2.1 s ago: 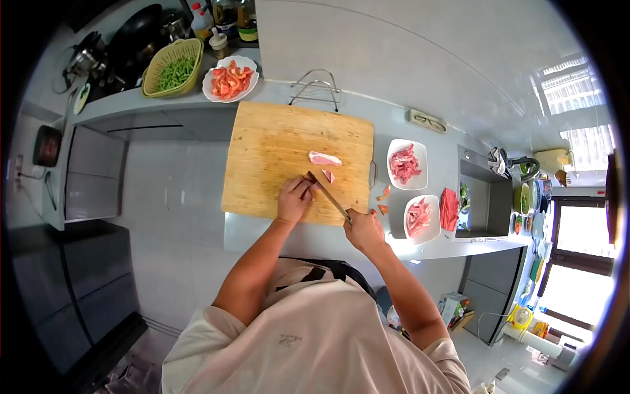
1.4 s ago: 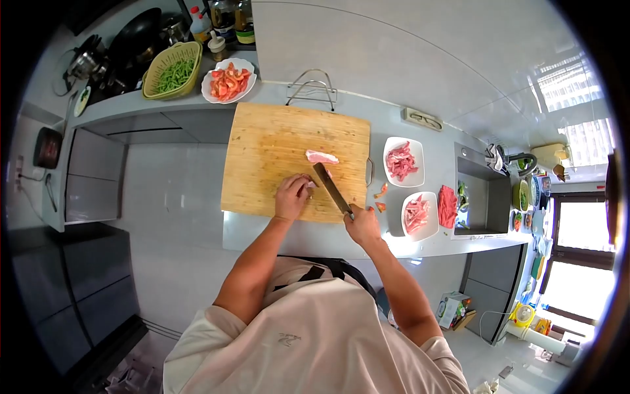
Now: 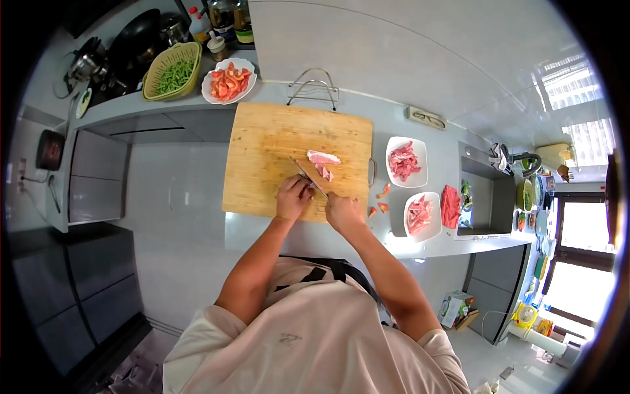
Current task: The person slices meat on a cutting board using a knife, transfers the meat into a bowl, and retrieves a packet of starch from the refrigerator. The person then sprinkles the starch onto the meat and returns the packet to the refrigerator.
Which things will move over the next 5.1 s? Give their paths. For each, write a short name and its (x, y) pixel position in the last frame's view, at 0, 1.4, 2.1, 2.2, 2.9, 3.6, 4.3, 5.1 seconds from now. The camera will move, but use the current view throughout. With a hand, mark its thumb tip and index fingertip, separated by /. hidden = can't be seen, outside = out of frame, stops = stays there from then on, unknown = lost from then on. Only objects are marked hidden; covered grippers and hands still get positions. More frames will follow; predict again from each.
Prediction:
steel cleaver: (312, 177) (328, 197) (322, 192) (307, 178) (325, 193) (321, 192) (327, 189) (310, 182)
right hand: (329, 205)/(332, 203) (346, 221)/(349, 217) (343, 215)/(345, 214) (327, 203)/(330, 201) (344, 218)/(346, 213) (338, 215)/(342, 211) (342, 213)/(346, 210) (329, 208)/(332, 202)

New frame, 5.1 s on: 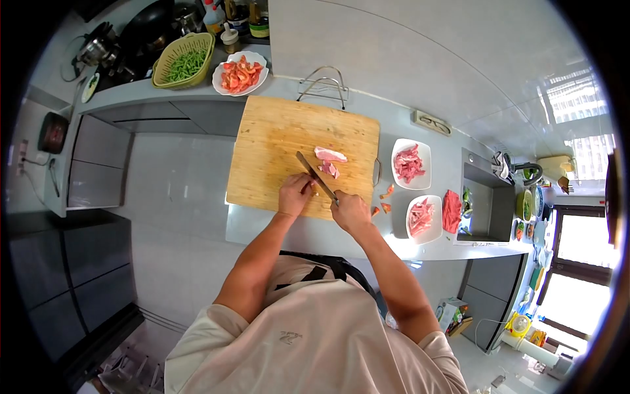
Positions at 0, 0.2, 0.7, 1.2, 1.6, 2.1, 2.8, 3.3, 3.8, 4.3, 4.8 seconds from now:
steel cleaver: (317, 177) (327, 187) (317, 178) (337, 180) (339, 181) (336, 184) (327, 189) (324, 192) (322, 185) (314, 177) (334, 193)
left hand: (310, 184)/(311, 179) (311, 184)/(312, 179) (309, 183)/(311, 179) (309, 183)/(313, 173) (315, 179)/(317, 170) (303, 177)/(307, 173) (304, 182)/(305, 177) (302, 181)/(303, 176) (307, 179)/(306, 175) (306, 182)/(307, 177) (295, 178)/(302, 171)
right hand: (335, 204)/(337, 199) (343, 213)/(347, 208) (333, 204)/(337, 200) (349, 208)/(353, 205) (350, 210)/(354, 207) (350, 211)/(353, 204) (342, 215)/(345, 207) (341, 218)/(344, 214) (338, 212)/(342, 208) (331, 205)/(335, 203) (351, 219)/(354, 214)

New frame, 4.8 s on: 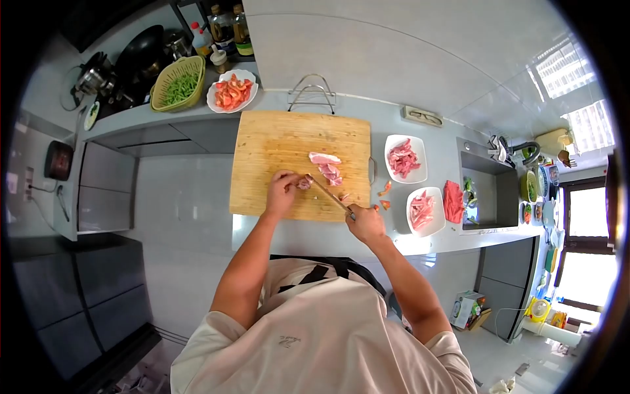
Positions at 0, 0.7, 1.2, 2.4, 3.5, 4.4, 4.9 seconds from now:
steel cleaver: (330, 194) (346, 195) (362, 200) (343, 203) (438, 238) (388, 207) (364, 201)
dark pink piece of pork: (304, 183) (334, 175) (328, 178) (330, 187) (435, 215) hidden hidden
left hand: (292, 184)/(297, 177) (338, 190)/(347, 184) (307, 179)/(304, 169) (322, 196)/(328, 171) (429, 218)/(439, 206) (338, 172)/(348, 164) (320, 162)/(322, 155)
right hand: (349, 217)/(352, 213) (362, 211)/(354, 200) (374, 228)/(375, 216) (343, 225)/(343, 227) (432, 258)/(431, 259) (392, 234)/(392, 236) (366, 226)/(367, 229)

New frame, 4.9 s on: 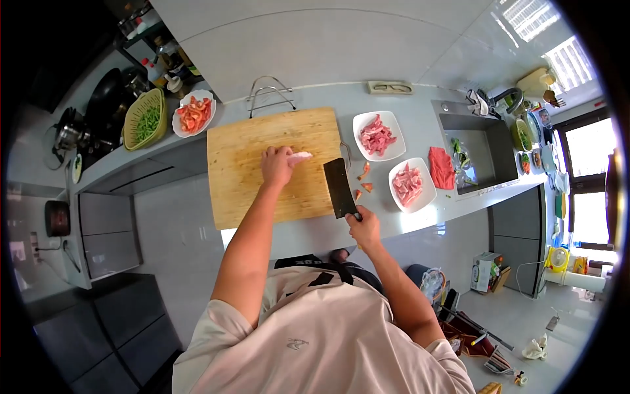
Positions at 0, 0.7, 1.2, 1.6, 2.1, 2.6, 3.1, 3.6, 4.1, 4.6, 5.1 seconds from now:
steel cleaver: (340, 189) (334, 192) (325, 195) (323, 194) (312, 189) (309, 187) (319, 192) (310, 187) (301, 182) (321, 192) (315, 193)
pale fatty strip of pork: (297, 157) (301, 183) (301, 185) (301, 185) (300, 183) stops
left hand: (289, 161)/(289, 153) (291, 191)/(299, 183) (301, 196)/(306, 186) (299, 196)/(303, 186) (299, 194)/(303, 184) stops
right hand: (348, 215)/(350, 217) (349, 220)/(349, 209) (347, 219)/(347, 211) (348, 217)/(348, 210) (341, 208)/(343, 206) (336, 207)/(336, 205) (342, 216)/(344, 214) (335, 210)/(337, 208) (325, 204)/(327, 203) (344, 215)/(345, 213) (340, 217)/(341, 216)

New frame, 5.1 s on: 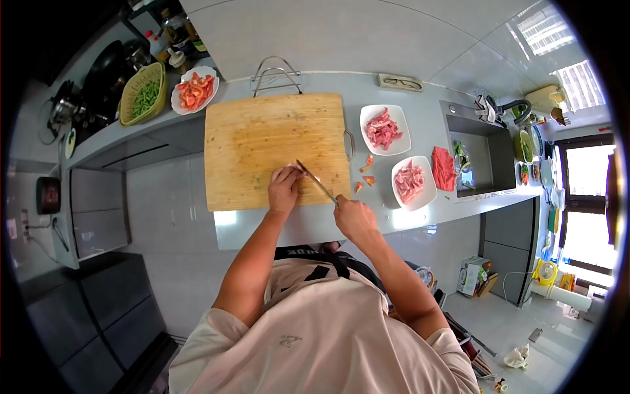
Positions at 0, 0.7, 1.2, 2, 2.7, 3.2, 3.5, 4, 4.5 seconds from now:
steel cleaver: (317, 182) (306, 171) (319, 182) (299, 165) (317, 181) (308, 177) (293, 162) (315, 174) (310, 181)
right hand: (341, 209)/(342, 208) (327, 197)/(329, 195) (338, 209)/(341, 205) (324, 193)/(324, 191) (336, 208)/(340, 205) (327, 203)/(332, 200) (314, 187)/(318, 185) (334, 201)/(339, 198) (330, 208)/(334, 206)

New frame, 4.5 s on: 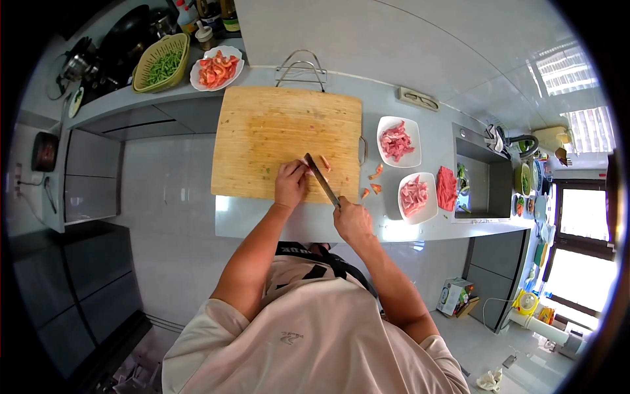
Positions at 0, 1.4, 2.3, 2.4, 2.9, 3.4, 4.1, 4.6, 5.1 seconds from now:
steel cleaver: (323, 180) (322, 178) (314, 172) (323, 178) (320, 180) (312, 172) (328, 174) (321, 182) (310, 169)
right hand: (339, 209)/(342, 208) (337, 206)/(341, 204) (331, 200)/(335, 198) (340, 204)/(343, 202) (337, 209)/(341, 206) (331, 200)/(335, 198) (341, 200)/(346, 199) (338, 211)/(341, 207) (328, 195)/(332, 194)

